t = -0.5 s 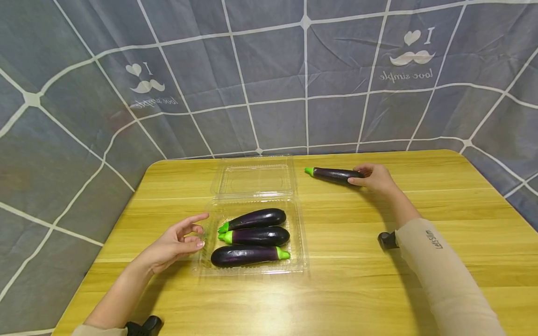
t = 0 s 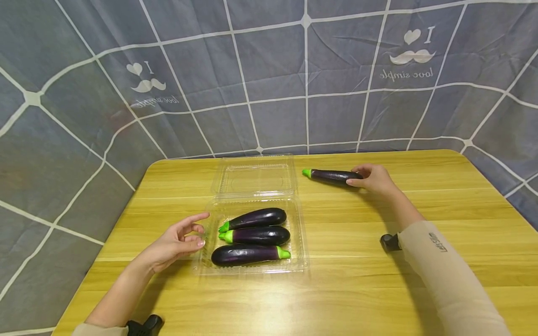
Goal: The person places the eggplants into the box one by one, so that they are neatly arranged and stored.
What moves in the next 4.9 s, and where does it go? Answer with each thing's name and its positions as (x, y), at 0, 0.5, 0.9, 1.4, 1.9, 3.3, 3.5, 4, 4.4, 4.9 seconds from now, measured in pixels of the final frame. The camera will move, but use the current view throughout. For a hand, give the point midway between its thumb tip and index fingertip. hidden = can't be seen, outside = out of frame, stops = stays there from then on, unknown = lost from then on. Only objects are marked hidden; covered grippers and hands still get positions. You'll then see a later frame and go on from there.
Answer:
purple eggplant with green stem: (334, 177) (335, 178) (336, 179) (329, 182) (316, 189) (264, 214) (259, 217) (253, 219) stops
right hand: (348, 176) (349, 178) (351, 178) (347, 181) (335, 187) (280, 209) (274, 212) (266, 215) stops

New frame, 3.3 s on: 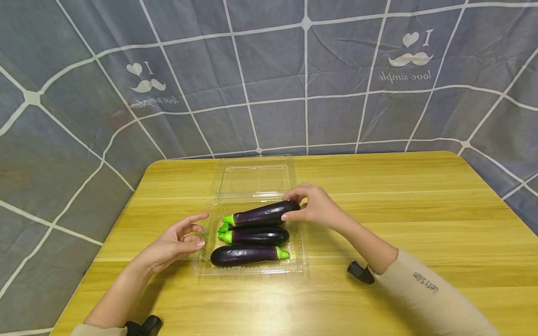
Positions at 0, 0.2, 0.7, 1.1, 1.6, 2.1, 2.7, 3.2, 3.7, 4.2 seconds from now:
purple eggplant with green stem: (264, 215) (258, 218) (253, 220) stops
right hand: (280, 210) (274, 212) (266, 216) (261, 217) (262, 215) (268, 211) (277, 203) (286, 192) (295, 186) (293, 191)

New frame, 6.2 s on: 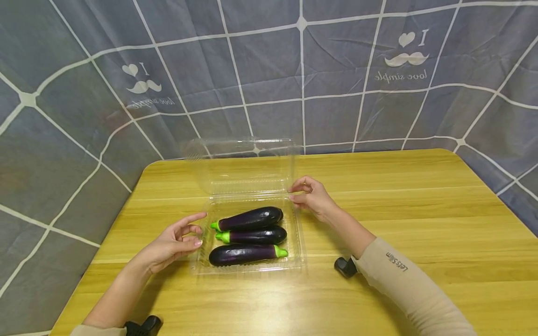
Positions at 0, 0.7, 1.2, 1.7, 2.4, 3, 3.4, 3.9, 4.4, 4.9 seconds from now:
clear plastic clamshell box: (250, 213) (248, 219) (246, 226) (245, 229) stops
left hand: (201, 230) (196, 220) (191, 219) (186, 215) (188, 216) (192, 221) (190, 221) (193, 222) (195, 225) (194, 229)
right hand: (288, 194) (289, 196) (291, 200) (291, 200) (290, 200) (291, 201) (293, 202) (295, 208) (296, 229) (294, 235)

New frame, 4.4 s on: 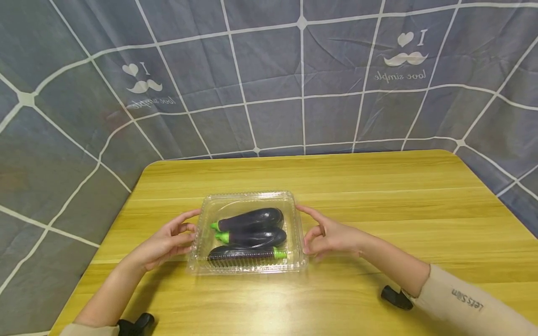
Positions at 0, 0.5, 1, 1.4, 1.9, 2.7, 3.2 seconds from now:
left hand: (197, 224) (196, 228) (193, 238) stops

